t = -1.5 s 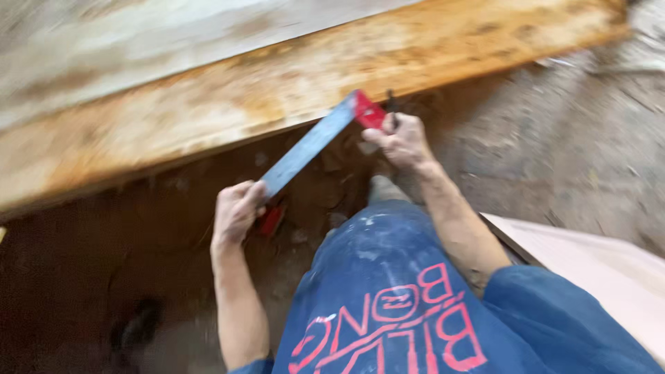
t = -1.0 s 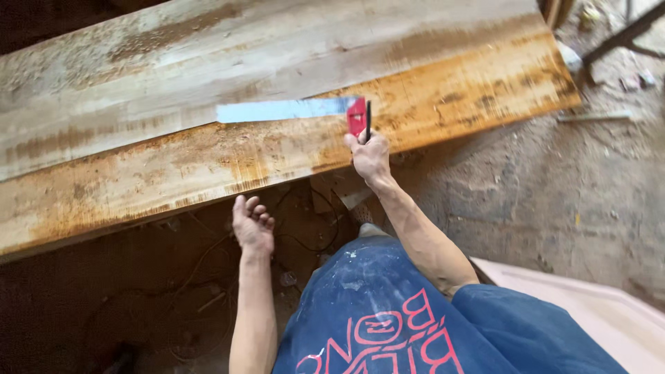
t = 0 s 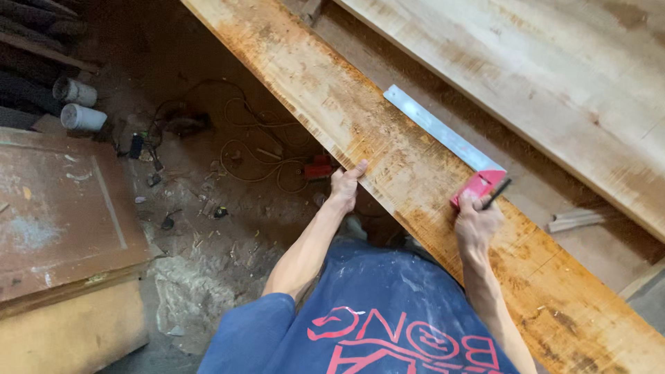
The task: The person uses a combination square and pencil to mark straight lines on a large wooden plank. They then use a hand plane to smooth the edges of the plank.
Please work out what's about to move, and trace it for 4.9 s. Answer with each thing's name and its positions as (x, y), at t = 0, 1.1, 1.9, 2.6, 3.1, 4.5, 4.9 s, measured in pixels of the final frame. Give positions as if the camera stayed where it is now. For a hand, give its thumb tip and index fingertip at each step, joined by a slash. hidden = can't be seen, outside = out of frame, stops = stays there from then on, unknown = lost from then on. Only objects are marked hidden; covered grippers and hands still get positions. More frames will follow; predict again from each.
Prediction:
try square with red handle and steel blade: (457, 143) (469, 172) outside (566, 277) (594, 269) stops
dark pencil: (496, 193) (431, 241) outside (487, 300) (512, 290) (567, 336) outside
long orange-stained wooden plank: (400, 171) (378, 148) (390, 137) (417, 170) (435, 183) (444, 209) (434, 198)
left hand: (365, 161)/(361, 156) (419, 141)/(410, 122) (413, 130)/(399, 102) (417, 201)/(442, 168) (481, 249)/(549, 266) (493, 280)/(550, 287) (497, 282)/(546, 283)
right hand: (465, 193)/(472, 210) (441, 216)/(423, 225) outside (488, 255)/(463, 268) (503, 255)/(475, 275) (550, 310)/(524, 321) outside

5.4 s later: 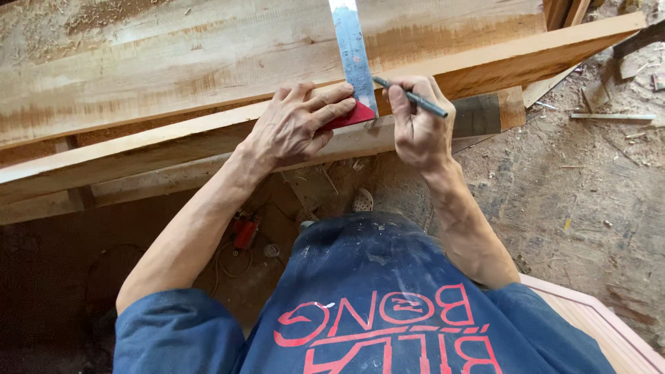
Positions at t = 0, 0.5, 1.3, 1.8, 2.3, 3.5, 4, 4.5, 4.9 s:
try square with red handle and steel blade: (356, 69) (357, 65) (226, 117) (82, 165) (14, 159) outside outside outside outside
dark pencil: (412, 98) (435, 101) (286, 150) (141, 191) (73, 175) (9, 235) outside outside outside
long orange-stained wooden plank: (229, 135) (228, 132) (177, 148) (52, 177) (14, 181) outside outside outside outside
left hand: (331, 135)/(351, 100) (331, 132)/(352, 96) (148, 132)/(154, 124) (25, 167)/(28, 156) outside outside outside outside outside
right hand: (399, 90)/(399, 92) (409, 89)/(403, 104) (249, 158)/(274, 173) (114, 198)/(138, 210) (50, 190)/(74, 196) outside/(8, 244) outside outside outside

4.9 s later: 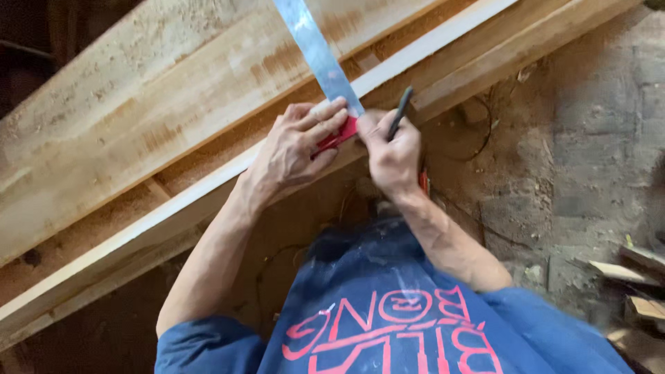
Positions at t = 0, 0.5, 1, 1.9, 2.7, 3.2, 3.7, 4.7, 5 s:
try square with red handle and steel blade: (330, 75) (333, 78) (336, 80) (332, 76) (213, 159) (115, 266) (44, 296) outside outside
dark pencil: (399, 113) (434, 114) (399, 110) (399, 102) (282, 170) (173, 281) (97, 304) outside outside
long orange-stained wooden plank: (239, 182) (236, 182) (241, 180) (240, 185) (139, 244) (102, 261) (55, 290) outside outside
left hand: (333, 153)/(344, 113) (337, 153)/(347, 114) (337, 153)/(349, 113) (346, 149)/(352, 112) (201, 192)/(190, 176) (89, 273)/(63, 259) (38, 300)/(7, 290) outside outside
right hand: (367, 116)/(378, 132) (428, 107)/(413, 106) (385, 101)/(387, 104) (362, 122)/(382, 128) (260, 188)/(285, 193) (159, 287)/(178, 295) (87, 313)/(103, 321) outside outside

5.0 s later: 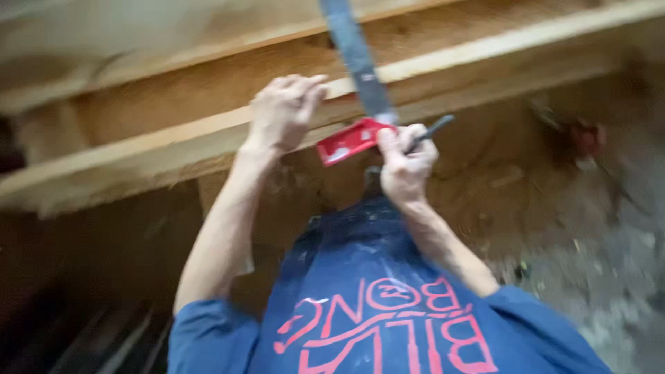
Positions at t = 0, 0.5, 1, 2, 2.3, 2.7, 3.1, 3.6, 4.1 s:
try square with red handle and steel blade: (368, 81) (465, 56) (466, 32) (468, 33) (471, 30) (467, 32) (404, 35) (187, 148) (90, 165)
dark pencil: (429, 133) (504, 128) (503, 87) (555, 57) (571, 63) (552, 61) (451, 86) (239, 174) (143, 191)
long orange-stained wooden plank: (332, 106) (389, 88) (361, 96) (350, 98) (347, 94) (348, 101) (261, 113) (161, 144) (136, 156)
left hand: (329, 89)/(327, 79) (409, 95)/(406, 50) (423, 106)/(463, 64) (427, 109)/(464, 68) (429, 110)/(467, 66) (426, 111)/(464, 71) (347, 87)/(339, 64) (96, 143)/(98, 133) (23, 157)/(28, 145)
right hand: (388, 132)/(409, 153) (457, 113)/(467, 141) (466, 82)/(473, 102) (542, 44)/(533, 49) (545, 43)/(537, 52) (527, 65)/(514, 82) (404, 105)/(432, 110) (211, 192)/(232, 194) (120, 208)/(138, 209)

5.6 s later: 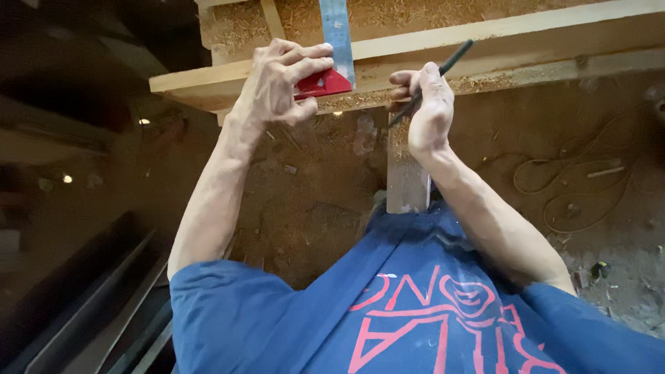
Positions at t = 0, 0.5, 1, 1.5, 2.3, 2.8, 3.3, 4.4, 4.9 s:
try square with red handle and steel blade: (338, 47) (343, 41) (345, 42) (344, 35) (386, 2) outside outside stops
dark pencil: (433, 80) (404, 66) (405, 66) (404, 47) outside hidden hidden hidden hidden
long orange-stained wooden plank: (400, 57) (439, 51) (447, 47) (453, 45) (539, 42) (547, 27) outside stops
left hand: (307, 99)/(326, 61) (309, 99)/(329, 59) (313, 101)/(331, 59) (311, 99)/(330, 59) (384, 56)/(362, 12) (528, 33)/(510, 23) (633, 2)/outside outside/(661, 141) (611, 100)/(586, 107)
right hand: (438, 65)/(416, 87) (390, 61)/(386, 52) (380, 61)/(380, 64) (389, 44)/(386, 38) outside unknown

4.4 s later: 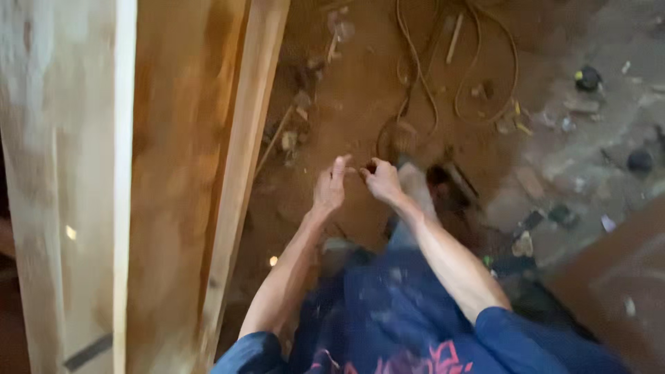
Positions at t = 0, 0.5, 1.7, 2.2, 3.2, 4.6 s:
long orange-stained wooden plank: (171, 166) (171, 166) (171, 166) (171, 166) (204, 109) (222, 114)
wooden marking gauge: hidden hidden (357, 106) (317, 210) outside outside
left hand: (338, 161)/(347, 157) (338, 78)/(341, 91) (331, 96)/(344, 105) (291, 210)/(300, 210) (175, 112)/(167, 68) (187, 101)/(167, 30)
right hand: (362, 169)/(366, 163) (349, 85)/(353, 83) (409, 112)/(409, 103) (349, 256)/(364, 210) outside outside

